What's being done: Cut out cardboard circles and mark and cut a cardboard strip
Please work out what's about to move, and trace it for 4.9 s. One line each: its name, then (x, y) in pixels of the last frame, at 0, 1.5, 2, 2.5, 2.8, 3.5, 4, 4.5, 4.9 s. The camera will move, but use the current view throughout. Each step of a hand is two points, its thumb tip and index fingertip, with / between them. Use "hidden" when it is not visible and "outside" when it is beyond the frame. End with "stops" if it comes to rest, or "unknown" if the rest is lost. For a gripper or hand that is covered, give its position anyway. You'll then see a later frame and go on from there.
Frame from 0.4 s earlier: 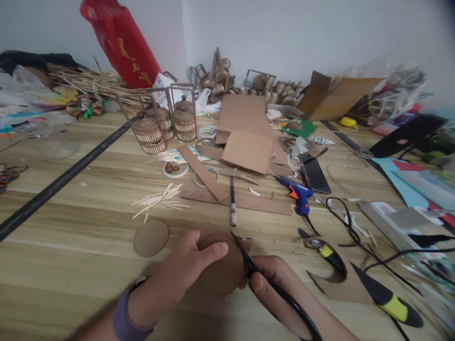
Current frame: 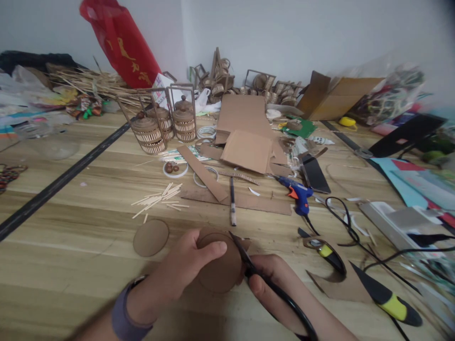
brown cardboard circle: (220, 261) (217, 267) (223, 244) (220, 246) stops
left hand: (227, 243)/(228, 240) (227, 250)/(230, 244) (223, 226)/(233, 228) (227, 234)/(225, 233) stops
right hand: (250, 280)/(256, 293) (253, 290)/(246, 299) (257, 269)/(245, 281) (257, 276)/(246, 288) (260, 280)/(254, 293) (255, 273)/(239, 284) (252, 271)/(241, 288) stops

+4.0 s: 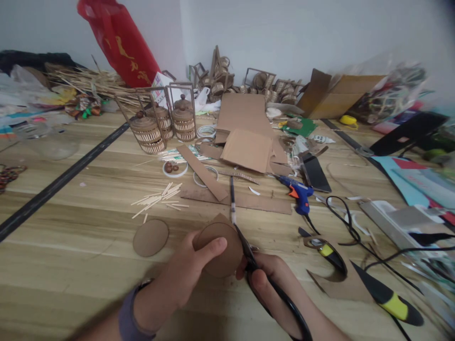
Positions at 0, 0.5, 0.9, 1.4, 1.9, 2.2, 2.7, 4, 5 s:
left hand: (226, 237)/(223, 234) (228, 237)/(224, 235) (226, 236)/(223, 232) (226, 236)/(223, 232) (229, 233)/(231, 228) (230, 233)/(229, 225) (230, 237)/(228, 227) (229, 237)/(232, 229) (229, 235)/(226, 227)
right hand: (253, 272)/(241, 288) (253, 271)/(242, 288) (252, 272)/(243, 287) (252, 273)/(243, 287) (250, 274)/(236, 284) (252, 278)/(237, 285) (257, 280)/(254, 297) (252, 273)/(235, 283) (254, 275)/(252, 291)

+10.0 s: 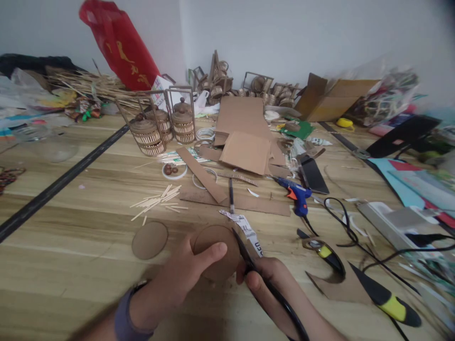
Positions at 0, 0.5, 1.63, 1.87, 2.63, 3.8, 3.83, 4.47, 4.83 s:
brown cardboard circle: (216, 252) (215, 251) (217, 255) (217, 255) (212, 241) (215, 249) (213, 246) (208, 241) (211, 243)
black scissors: (250, 266) (249, 267) (252, 268) (253, 268) (279, 258) (262, 252) (261, 254) (252, 267) (252, 268)
left hand: (227, 241)/(223, 237) (227, 241)/(224, 238) (229, 244)/(225, 237) (228, 244)/(225, 239) (223, 228)/(225, 222) (229, 244)/(227, 232) (226, 238)/(224, 228) (220, 233)/(218, 222) (220, 232)/(217, 222)
right hand: (247, 276)/(243, 292) (247, 275)/(235, 287) (252, 280)/(242, 293) (251, 282)/(243, 295) (253, 259)/(245, 246) (242, 254)/(243, 256) (241, 254)/(243, 260) (249, 285)/(243, 283) (246, 285)/(243, 284)

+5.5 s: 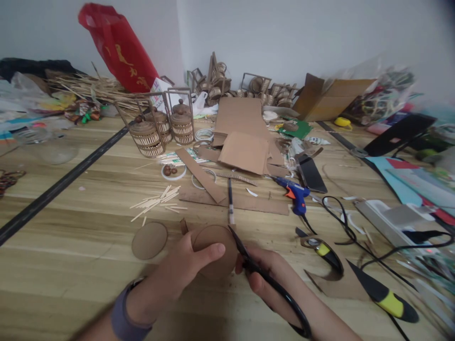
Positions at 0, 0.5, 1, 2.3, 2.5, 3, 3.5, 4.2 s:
brown cardboard circle: (214, 251) (218, 257) (219, 260) (218, 261) (217, 262) (217, 263) (216, 264) (218, 248)
left hand: (225, 243)/(224, 234) (231, 248)/(233, 239) (231, 252)/(230, 242) (230, 256)/(229, 245) (228, 257)/(227, 246) (228, 259)/(228, 246) (226, 259)/(224, 243) (226, 236)/(228, 235)
right hand: (246, 275)/(239, 277) (254, 277)/(246, 283) (254, 275)/(248, 284) unknown

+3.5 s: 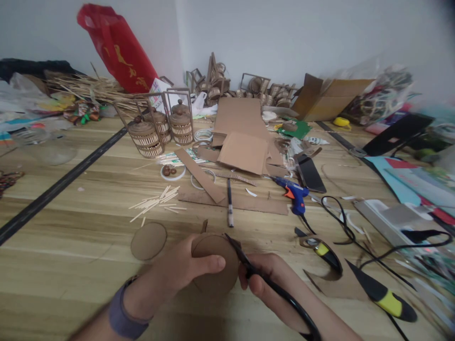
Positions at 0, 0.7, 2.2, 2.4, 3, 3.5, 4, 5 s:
brown cardboard circle: (215, 264) (216, 248) (214, 255) stops
left hand: (225, 260)/(223, 244) (225, 237)/(227, 235) (224, 241)/(215, 235) (224, 242)/(214, 235) (223, 241)/(214, 233) (223, 242)/(214, 231) stops
right hand: (251, 282)/(248, 293) (246, 275)/(243, 281) (251, 271)/(246, 287) (250, 272)/(245, 290) (249, 274)/(245, 292) (248, 276)/(243, 291) (251, 273)/(243, 290) (251, 281)/(245, 293)

